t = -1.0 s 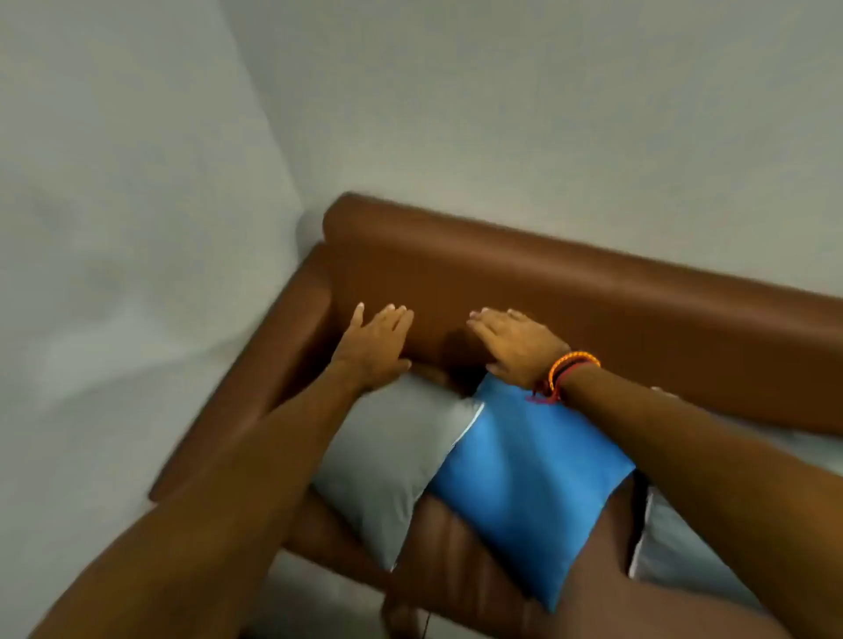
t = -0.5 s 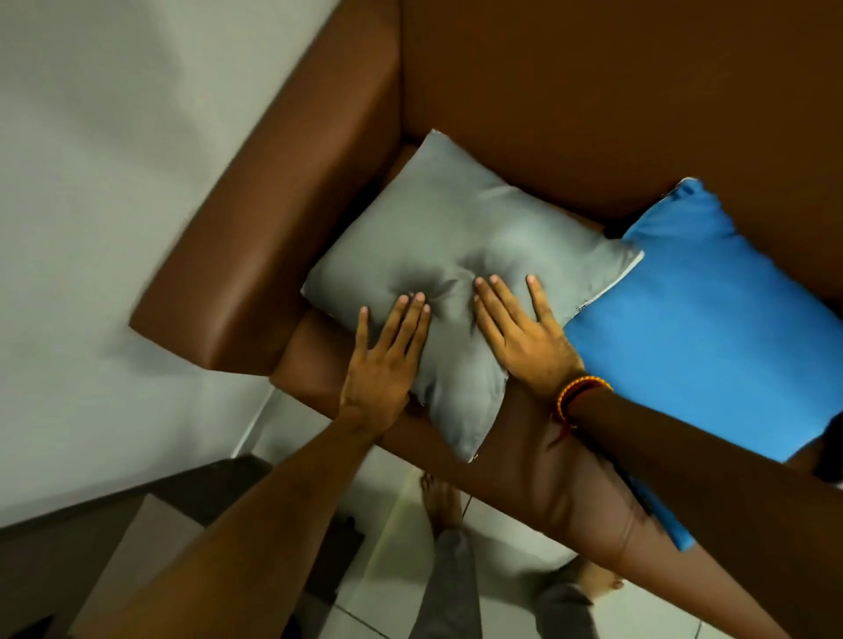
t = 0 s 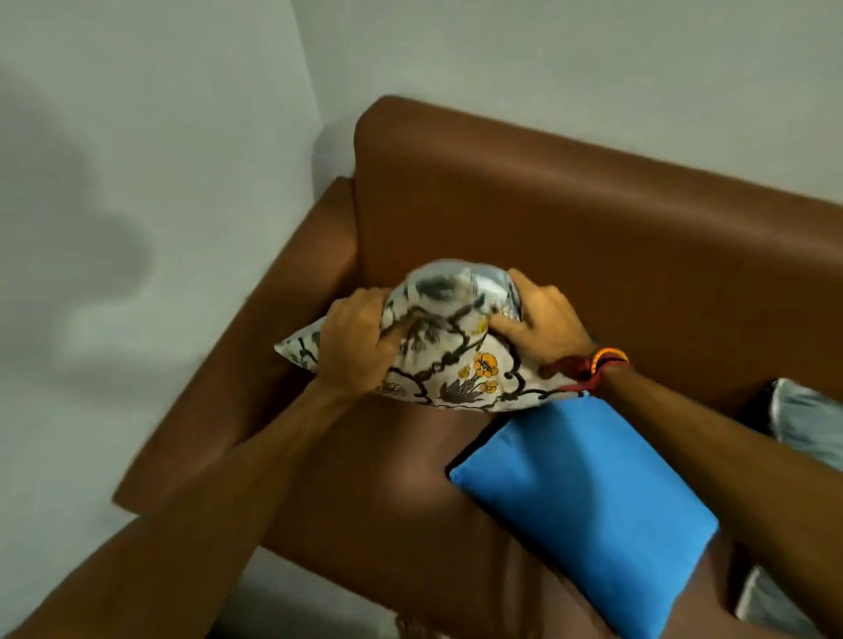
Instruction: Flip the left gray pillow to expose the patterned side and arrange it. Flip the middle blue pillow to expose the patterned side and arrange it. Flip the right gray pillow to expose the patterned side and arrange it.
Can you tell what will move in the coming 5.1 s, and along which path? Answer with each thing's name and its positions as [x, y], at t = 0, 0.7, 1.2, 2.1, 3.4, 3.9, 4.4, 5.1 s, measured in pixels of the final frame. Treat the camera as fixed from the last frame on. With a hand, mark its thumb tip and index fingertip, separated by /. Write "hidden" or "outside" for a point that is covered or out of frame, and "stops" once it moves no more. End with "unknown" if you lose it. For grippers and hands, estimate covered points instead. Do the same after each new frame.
gray pillow with cream floral side: [441, 343] [466, 288] [490, 286] stops
blue pillow with navy patterned side: [593, 501] [593, 501] [615, 480] [635, 475] [667, 348] stops
gray pillow with cream floral side: [803, 487] [803, 487] [803, 487] [803, 487] outside outside outside outside
left hand: [408, 312]/[394, 305] [424, 214]/[418, 226] [567, 455]/[565, 416] [639, 516]/[629, 462] [796, 526]/outside outside outside outside
right hand: [483, 312]/[497, 297] [513, 248]/[526, 246] [637, 481]/[609, 415] [755, 513]/[733, 480] outside outside outside outside

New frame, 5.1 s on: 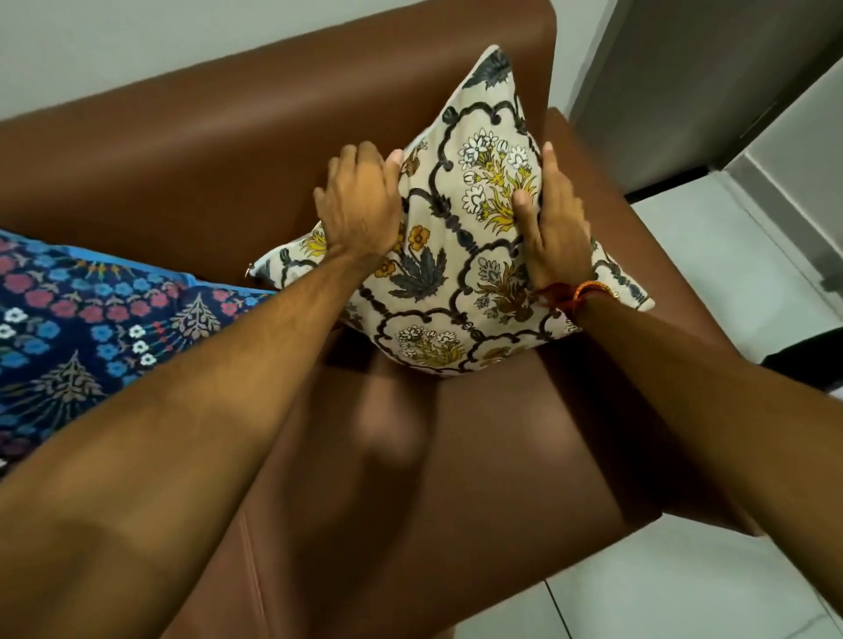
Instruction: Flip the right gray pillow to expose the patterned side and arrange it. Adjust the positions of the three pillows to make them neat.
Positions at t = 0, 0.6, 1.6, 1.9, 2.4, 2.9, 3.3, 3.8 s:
blue pillow with navy patterned side: [86, 336] [86, 336] [126, 367] [144, 342] [152, 333] [159, 331] stops
gray pillow with cream floral side: [454, 244] [464, 243] [481, 234] [481, 234] [481, 234] [481, 234] [481, 234] hidden
left hand: [392, 144]/[374, 163] [425, 245]/[397, 188] outside outside [49, 330]/outside outside outside outside
right hand: [520, 191]/[549, 148] [476, 233]/[502, 175] [197, 352]/[246, 300] [227, 323]/[284, 313] [87, 357]/[79, 283] [75, 270]/[110, 199] outside outside

